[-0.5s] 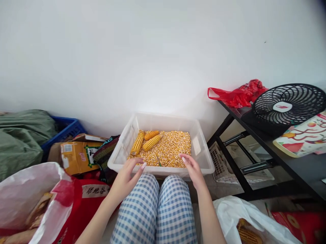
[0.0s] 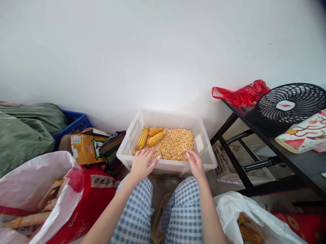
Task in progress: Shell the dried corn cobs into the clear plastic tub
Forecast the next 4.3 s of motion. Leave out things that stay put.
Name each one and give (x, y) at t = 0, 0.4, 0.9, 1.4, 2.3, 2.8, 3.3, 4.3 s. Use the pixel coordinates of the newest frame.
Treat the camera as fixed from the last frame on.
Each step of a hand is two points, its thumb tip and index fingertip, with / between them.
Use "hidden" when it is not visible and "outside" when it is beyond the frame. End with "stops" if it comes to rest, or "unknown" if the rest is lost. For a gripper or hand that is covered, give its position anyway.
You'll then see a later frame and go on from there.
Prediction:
yellow corn cob with pale tip: (156, 138) (156, 138) (156, 138) (156, 138) (156, 138) (156, 138) (155, 132) (152, 118)
green-handled metal pick tool: (164, 157) (164, 157) (164, 157) (164, 157) (164, 157) (163, 158) (169, 140) (163, 122)
left hand: (158, 158)/(158, 151) (144, 162)/(146, 153) (146, 165)/(143, 160) (144, 168)/(141, 164) (145, 168)/(141, 163) (159, 137)/(157, 137) unknown
right hand: (188, 154)/(185, 151) (193, 160)/(190, 155) (187, 167)/(190, 164) (186, 170)/(188, 167) (161, 166)/(166, 162) (162, 162)/(164, 162) (168, 147)/(169, 149) (165, 126)/(163, 125)

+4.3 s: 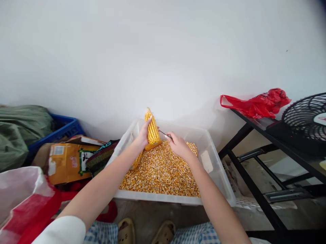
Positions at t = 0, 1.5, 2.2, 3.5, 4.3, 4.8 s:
yellow corn cob with pale tip: (152, 127) (150, 127) (150, 127) (157, 132) (165, 130) (157, 129)
green-handled metal pick tool: (166, 135) (159, 141) (156, 141) (168, 140) (175, 137) (174, 139)
left hand: (152, 119)/(156, 124) (155, 120)/(154, 122) (156, 122)/(154, 122) (163, 125)/(162, 127) (169, 132)/(166, 125) (159, 124)/(158, 124)
right hand: (167, 138)/(164, 136) (163, 143)/(159, 140) (164, 144)/(159, 140) (172, 135)/(167, 143) (172, 132)/(169, 141) (174, 133)/(169, 140)

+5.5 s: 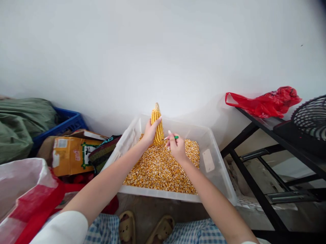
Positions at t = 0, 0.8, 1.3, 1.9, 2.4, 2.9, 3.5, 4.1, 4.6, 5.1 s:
left hand: (161, 119)/(160, 119) (160, 118)/(159, 118) (168, 124)/(165, 119) (155, 115)/(157, 117) (156, 116)/(159, 119) (156, 116)/(158, 118) (158, 117)/(158, 119) (170, 126)/(163, 118) (151, 114)/(156, 119) (149, 116)/(156, 121)
right hand: (171, 135)/(166, 140) (174, 132)/(168, 138) (174, 132)/(169, 139) (178, 130)/(171, 137) (177, 131)/(170, 136) (176, 132)/(169, 137) (172, 133)/(166, 138) (165, 138)/(163, 146) (178, 131)/(171, 136) (174, 133)/(168, 135)

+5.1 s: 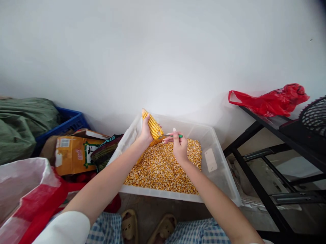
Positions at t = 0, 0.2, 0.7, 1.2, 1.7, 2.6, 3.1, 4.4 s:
yellow corn cob with pale tip: (153, 125) (154, 124) (155, 122) (158, 122) (158, 122) (162, 125) stops
left hand: (150, 115)/(157, 120) (152, 114)/(157, 119) (154, 114)/(160, 119) (159, 116)/(162, 119) (159, 115)/(160, 118) (164, 118)/(167, 122) (164, 118)/(166, 122) (166, 119)/(164, 121)
right hand: (176, 132)/(170, 135) (178, 131)/(171, 136) (185, 128)/(177, 132) (179, 130)/(173, 134) (177, 133)/(170, 136) (181, 130)/(173, 134) (179, 131)/(172, 135) (174, 135)/(169, 140)

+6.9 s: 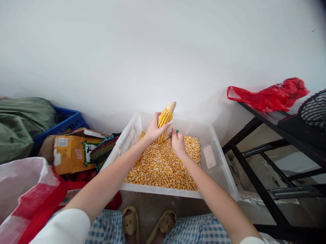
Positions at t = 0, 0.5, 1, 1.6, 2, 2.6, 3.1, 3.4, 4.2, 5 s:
yellow corn cob with pale tip: (165, 121) (152, 118) (151, 115) (153, 117) (154, 117) (156, 119) (158, 119) (160, 120) (163, 123) (158, 122)
green-handled metal pick tool: (174, 134) (167, 129) (163, 133) (165, 136) (166, 136) (167, 135) (167, 137) (168, 137) (168, 140) (168, 136)
left hand: (170, 123)/(164, 115) (152, 110)/(156, 114) (153, 108)/(155, 113) (157, 112)/(157, 114) (157, 111)/(158, 115) (161, 114)/(160, 116) (164, 117)/(163, 117) (166, 121)/(165, 118) (168, 127)/(166, 123) (164, 119)/(164, 118)
right hand: (174, 128)/(169, 136) (169, 129)/(164, 129) (165, 134)/(163, 136) (164, 136)/(162, 138) (164, 135)/(162, 136) (164, 135)/(162, 136) (163, 136)/(163, 141) (164, 136)/(164, 141) (163, 141)/(165, 145) (165, 136)/(165, 140)

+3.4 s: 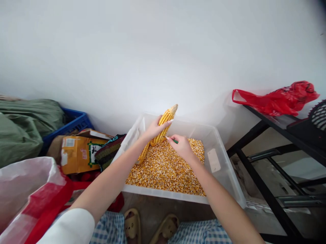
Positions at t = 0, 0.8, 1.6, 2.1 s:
left hand: (171, 123)/(169, 120) (173, 130)/(171, 125) (169, 121)/(168, 120) (173, 126)/(170, 125)

